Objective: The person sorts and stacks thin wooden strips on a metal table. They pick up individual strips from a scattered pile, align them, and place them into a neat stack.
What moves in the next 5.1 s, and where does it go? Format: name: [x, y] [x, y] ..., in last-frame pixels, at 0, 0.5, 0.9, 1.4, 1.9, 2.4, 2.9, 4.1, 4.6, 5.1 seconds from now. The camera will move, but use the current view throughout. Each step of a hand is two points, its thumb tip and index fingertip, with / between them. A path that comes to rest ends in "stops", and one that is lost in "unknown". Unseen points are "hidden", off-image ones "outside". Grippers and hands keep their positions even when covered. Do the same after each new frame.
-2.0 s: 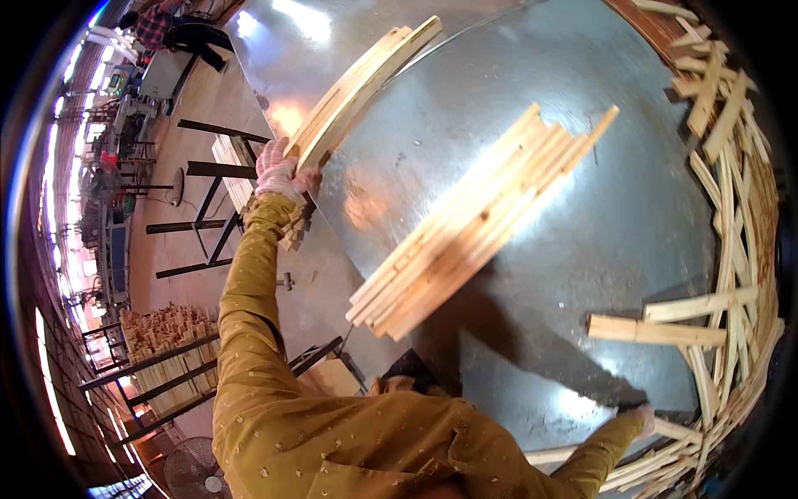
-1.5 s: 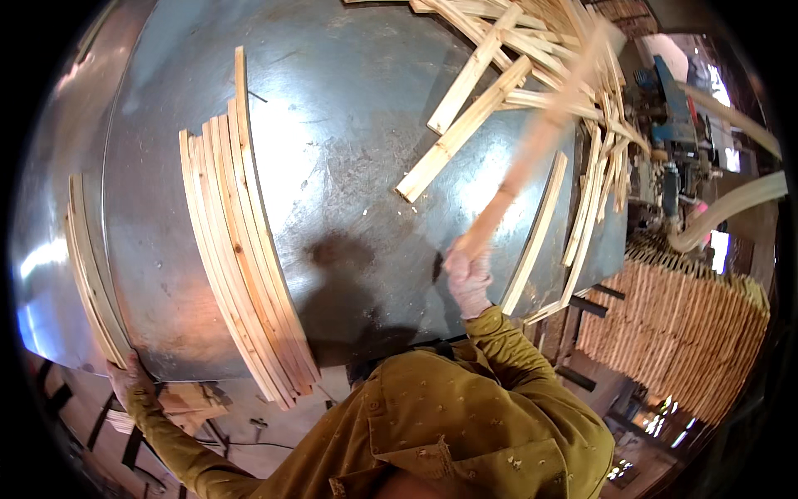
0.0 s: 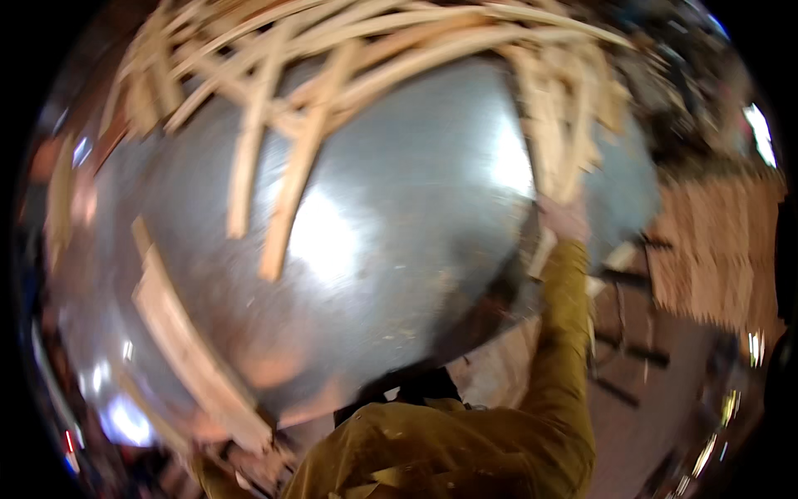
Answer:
small bundle of curved wooden strips: [150, 405] [138, 408] [147, 384] [164, 407] [140, 411] stops
curved wooden strip: [546, 143] [310, 253] [124, 391] [124, 391] [201, 287] [302, 135] [345, 137] [345, 137] [333, 160] [347, 174]
curved wooden strip: [576, 143] [327, 205] [145, 373] [145, 373] [238, 284] [328, 131] [369, 124] [369, 124] [292, 128] [329, 185]
curved wooden strip: [561, 112] [329, 168] [159, 290] [159, 290] [159, 290] [284, 118] [324, 108] [324, 108] [324, 108] [336, 126]
knotty wooden strip: [299, 162] [299, 162] [299, 162] [299, 162] [299, 162] [299, 162] [171, 134] [224, 338] [204, 354] [204, 354]
left hand: [182, 409]/[169, 413] [181, 432]/[179, 446] [180, 418]/[177, 413] [181, 429]/[182, 420] [163, 408]/[146, 399] [234, 356]/[219, 337] [202, 194]/[175, 185] [205, 423]/[200, 422] [327, 278]/[323, 262] [376, 233]/[332, 229]
right hand: [546, 204]/[574, 197] [384, 266]/[411, 216] [155, 399]/[155, 370] [177, 412]/[172, 400] [263, 288]/[244, 250] [351, 165]/[364, 120] [230, 224]/[237, 192] [244, 319]/[238, 276] [358, 214]/[360, 186] [377, 212]/[393, 159]

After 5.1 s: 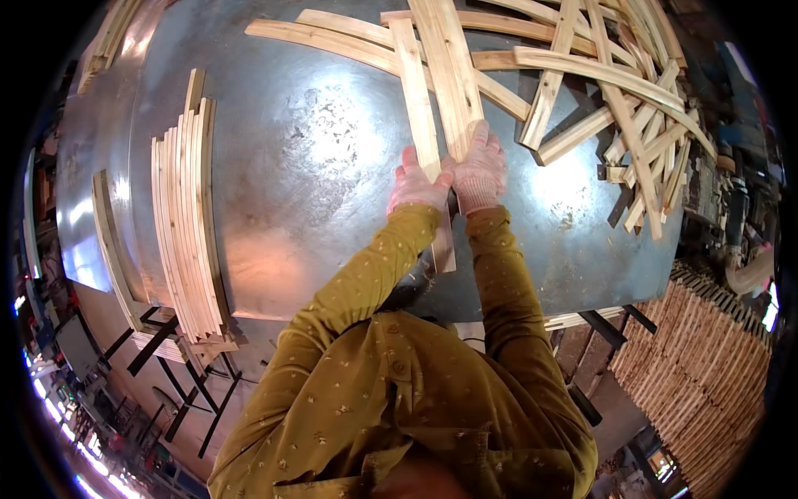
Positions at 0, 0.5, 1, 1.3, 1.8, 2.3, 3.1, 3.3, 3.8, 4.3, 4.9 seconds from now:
small bundle of curved wooden strips: [110, 249] [110, 249] [110, 249] [110, 249] [110, 249] [110, 249] [110, 249] [108, 225] [108, 277] stops
curved wooden strip: [439, 112] [371, 139] [336, 161] [328, 164] [227, 196] hidden hidden hidden hidden hidden hidden
curved wooden strip: [419, 112] [331, 155] [317, 177] [290, 216] [210, 205] hidden hidden hidden hidden hidden hidden
curved wooden strip: [460, 69] [425, 105] [425, 105] [425, 105] [425, 105] [314, 157] [106, 241] [110, 220] hidden hidden hidden
curved wooden strip: [349, 50] [349, 50] [349, 50] [349, 50] [349, 50] [349, 50] [364, 58] [297, 56] [127, 199] [244, 143] [250, 149]
curved wooden strip: hidden hidden hidden hidden hidden hidden hidden hidden [132, 210] [393, 168] hidden
left hand: [442, 177]/[401, 151] [344, 189]/[346, 179] [323, 183]/[320, 181] [292, 207]/[295, 200] [239, 264]/[206, 243] [283, 207]/[249, 146] [126, 269]/[118, 271] [123, 264]/[113, 264] [110, 231]/[82, 217] [243, 232]/[230, 228] [274, 210]/[284, 198]
right hand: [453, 160]/[491, 125] [399, 248]/[420, 201] [329, 253]/[356, 202] [306, 239]/[318, 197] [249, 233]/[258, 207] [386, 166]/[381, 144] [421, 116]/[431, 107] [322, 128]/[342, 106] [139, 211]/[135, 225] [397, 101]/[437, 69] [264, 55]/[270, 22]

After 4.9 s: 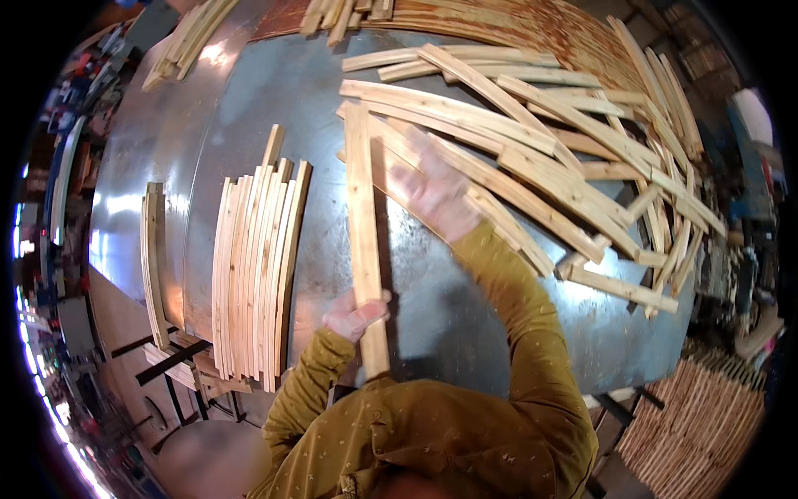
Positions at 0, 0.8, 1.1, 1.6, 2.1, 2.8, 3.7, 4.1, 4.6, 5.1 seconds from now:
curved wooden strip: [364, 237] [295, 278] [295, 278] [295, 278] [295, 278] hidden hidden hidden hidden hidden
curved wooden strip: hidden [450, 218] [358, 244] [336, 269] [339, 253] [339, 241] [155, 254] hidden hidden hidden
curved wooden strip: hidden [401, 293] [381, 277] [345, 267] [352, 268] [312, 270] [312, 270] [323, 248] [321, 247] hidden
curved wooden strip: hidden hidden hidden hidden hidden hidden [439, 230] [414, 248] [337, 244] [334, 250]
curved wooden strip: hidden hidden hidden hidden hidden hidden [421, 280] [426, 280] [380, 279] [350, 249]
left hand: [380, 305]/[384, 293] [394, 288]/[365, 244] [383, 293]/[383, 274] [365, 334]/[344, 302] [359, 328]/[338, 305] [279, 301]/[270, 281] [195, 278]/[175, 260] [325, 310]/[307, 275] [332, 298]/[300, 258] [323, 310]/[315, 276]
right hand: [412, 163]/[422, 129] [559, 161]/[458, 89] [399, 218]/[376, 201] [395, 240]/[413, 197] [357, 271]/[377, 239] [471, 215]/[483, 177] [411, 283]/[422, 275] [405, 309]/[404, 297] [353, 292]/[357, 285] [334, 239]/[359, 233]

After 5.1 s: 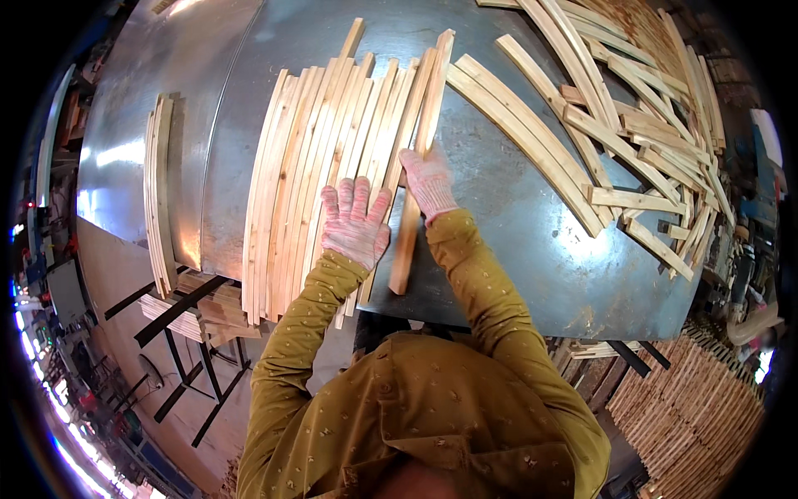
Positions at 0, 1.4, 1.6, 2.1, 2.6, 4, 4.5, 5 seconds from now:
curved wooden strip: [420, 160] [384, 197] hidden hidden hidden hidden hidden hidden
curved wooden strip: [530, 143] [446, 182] [387, 192] [387, 192] hidden hidden hidden hidden
curved wooden strip: [544, 135] [467, 191] [460, 193] [481, 187] [419, 178] hidden hidden hidden
curved wooden strip: hidden hidden [463, 160] [425, 167] [181, 169] hidden hidden hidden
pair of curved wooden strips: hidden hidden hidden hidden hidden [526, 99] [416, 148] [410, 177]
curved wooden strip: hidden hidden hidden hidden hidden hidden [555, 93] [560, 199]
curved wooden strip: hidden hidden hidden hidden hidden hidden [554, 58] [539, 126]
left hand: [385, 230]/[380, 188] [447, 239]/[430, 215] [451, 248]/[426, 215] [408, 248]/[416, 215] [197, 233]/[179, 212] [538, 175]/[530, 165] [411, 199]/[401, 170] [523, 192]/[523, 194]
right hand: [403, 148]/[423, 146] [466, 143]/[480, 141] [446, 159]/[478, 143] [469, 169]/[499, 153] [420, 157]/[433, 141] [583, 96]/[616, 69] [559, 153]/[584, 127] [556, 197]/[530, 194]

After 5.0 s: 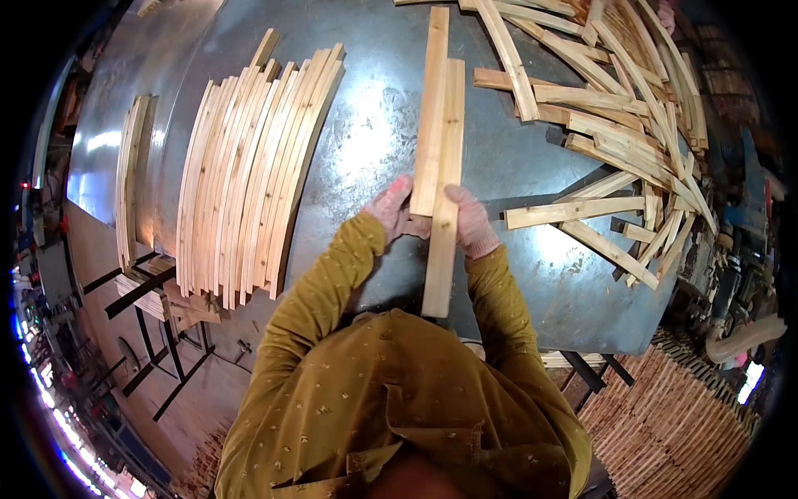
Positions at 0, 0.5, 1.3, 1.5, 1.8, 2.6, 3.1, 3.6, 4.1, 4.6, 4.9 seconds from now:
curved wooden strip: [446, 187] [397, 160] [325, 157] [325, 157] hidden hidden hidden hidden hidden hidden hidden
curved wooden strip: [431, 112] [361, 137] [311, 150] [311, 150] hidden hidden hidden hidden hidden hidden hidden
knotty wooden strip: hidden hidden [417, 109] [378, 171] [359, 175] [312, 190] [243, 213] [315, 125] [315, 143] hidden hidden
wooden strip with dark edge: [576, 211] [576, 211] [576, 211] [576, 211] [556, 200] [368, 186] [378, 170] [363, 159] [387, 157] [371, 181] [306, 178]
curved wooden strip: [608, 252] [608, 252] [608, 252] [608, 252] [608, 252] [608, 252] [608, 252] [608, 252] [608, 252] [608, 252] [598, 282]
left hand: [410, 182]/[424, 186] [332, 238]/[321, 223] [368, 183]/[384, 174] [374, 194]/[394, 195] [361, 209]/[357, 210] [307, 216]/[313, 208] [245, 216]/[249, 208] [306, 202]/[312, 186] [282, 217]/[300, 221] [383, 212]/[394, 200] [271, 173]/[341, 180]
right hand: [453, 187]/[429, 185] [378, 177]/[405, 169] [430, 160]/[430, 155] [503, 216]/[521, 167] [543, 213]/[536, 184] [369, 191]/[384, 181] [387, 196]/[403, 176] [338, 254]/[349, 228] [381, 70]/[418, 54] [404, 203]/[409, 180] [573, 282]/[576, 249]

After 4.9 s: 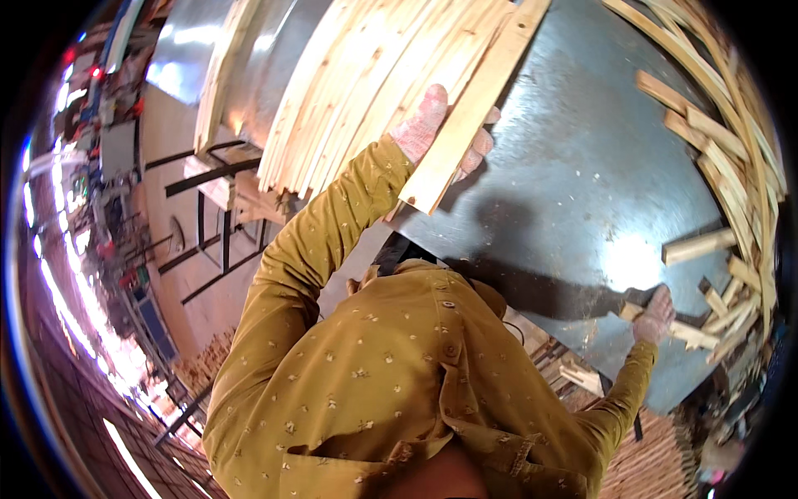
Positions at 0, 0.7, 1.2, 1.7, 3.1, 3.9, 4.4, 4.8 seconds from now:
wooden strip with dark edge: [476, 102] [231, 148] [242, 257] [343, 164] [281, 387] [341, 382] hidden hidden
curved wooden strip: [670, 327] [580, 199] [491, 130] [506, 148] [239, 272] [250, 309] [237, 85] [213, 108]
left hand: [427, 82]/[494, 120] [241, 144]/[247, 138] [269, 265]/[267, 260] [377, 219]/[372, 193] [315, 374]/[313, 372] [365, 374]/[360, 373] [222, 259]/[218, 246] [278, 227]/[280, 218]
right hand: [649, 315]/[664, 284] [586, 97]/[607, 102] [487, 83]/[513, 85] [508, 109]/[521, 99] [328, 306]/[299, 270] [282, 327]/[270, 296] [238, 128]/[251, 116] [251, 123]/[254, 110]

